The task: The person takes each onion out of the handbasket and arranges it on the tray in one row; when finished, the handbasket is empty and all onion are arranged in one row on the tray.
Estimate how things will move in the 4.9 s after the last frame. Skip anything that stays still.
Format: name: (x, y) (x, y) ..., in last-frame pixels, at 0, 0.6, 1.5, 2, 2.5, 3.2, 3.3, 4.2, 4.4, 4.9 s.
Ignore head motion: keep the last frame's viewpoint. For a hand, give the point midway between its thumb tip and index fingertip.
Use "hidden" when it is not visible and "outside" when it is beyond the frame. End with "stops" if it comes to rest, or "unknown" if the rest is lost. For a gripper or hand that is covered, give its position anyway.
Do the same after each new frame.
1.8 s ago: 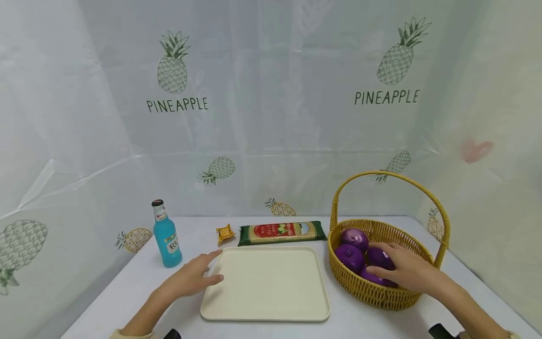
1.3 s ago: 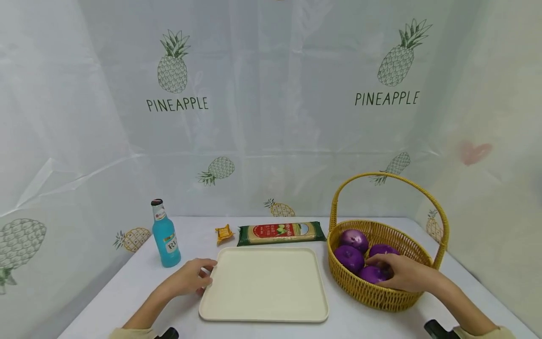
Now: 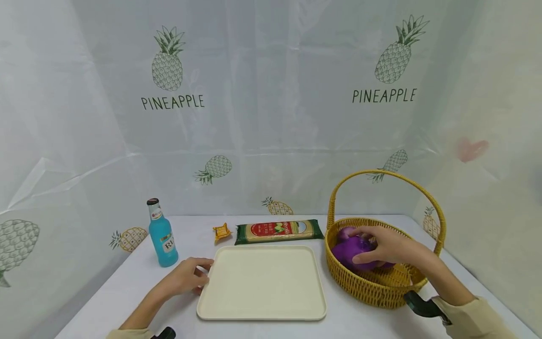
purple onion: (362, 254) (288, 242) (234, 252) (228, 251) stops
right hand: (354, 252) (283, 242) (229, 252) (222, 251) (221, 249) (232, 242) (239, 241) (342, 239) (348, 246) (350, 258)

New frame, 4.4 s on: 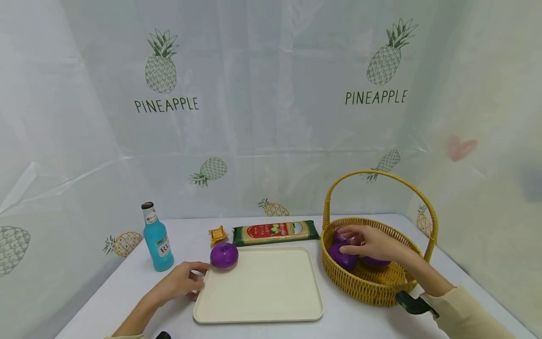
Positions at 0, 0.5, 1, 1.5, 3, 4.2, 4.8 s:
purple onion: (342, 256) (342, 256) (343, 258) (342, 257) (295, 232) (250, 252) (251, 253)
right hand: (343, 245) (345, 257) (345, 263) (343, 265) (294, 235) (247, 256) (248, 255)

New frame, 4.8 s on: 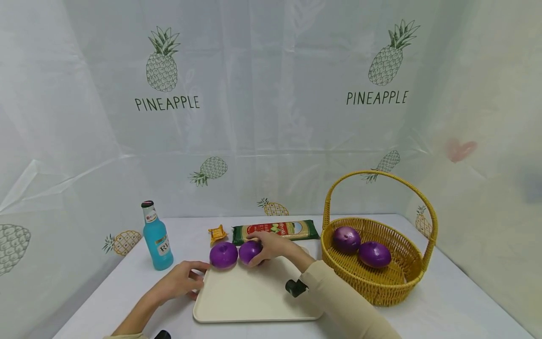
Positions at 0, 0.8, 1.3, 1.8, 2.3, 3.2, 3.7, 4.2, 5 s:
purple onion: (374, 255) (374, 255) (374, 255) (374, 255) (373, 254) (373, 255) (373, 254) (358, 236) (297, 234)
right hand: (248, 254) (281, 241) (335, 240) (367, 246) (374, 255) (375, 259) (374, 257) (357, 240) (295, 238)

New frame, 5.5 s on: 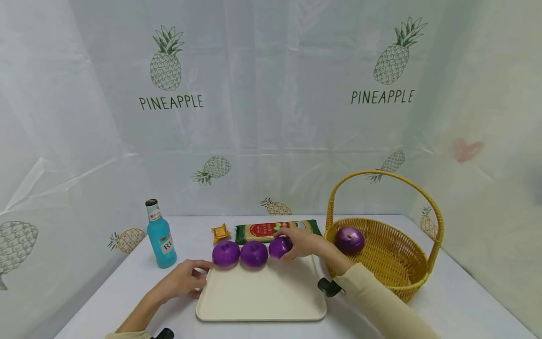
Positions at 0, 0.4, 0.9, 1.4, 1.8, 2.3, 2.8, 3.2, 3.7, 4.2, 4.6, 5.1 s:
right hand: (279, 253) (277, 257) (277, 257) (279, 252) (297, 242) (328, 232) (344, 229) (349, 233) (351, 237) (352, 240) (355, 243) (357, 250)

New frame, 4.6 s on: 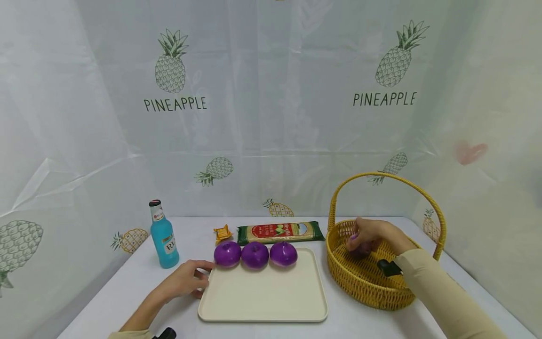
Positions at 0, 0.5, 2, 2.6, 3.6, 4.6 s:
purple and white onion: (358, 244) (358, 243) (331, 230) (308, 238) (305, 251) (303, 252)
right hand: (357, 245) (359, 252) (328, 233) (303, 242) (300, 254) (298, 257)

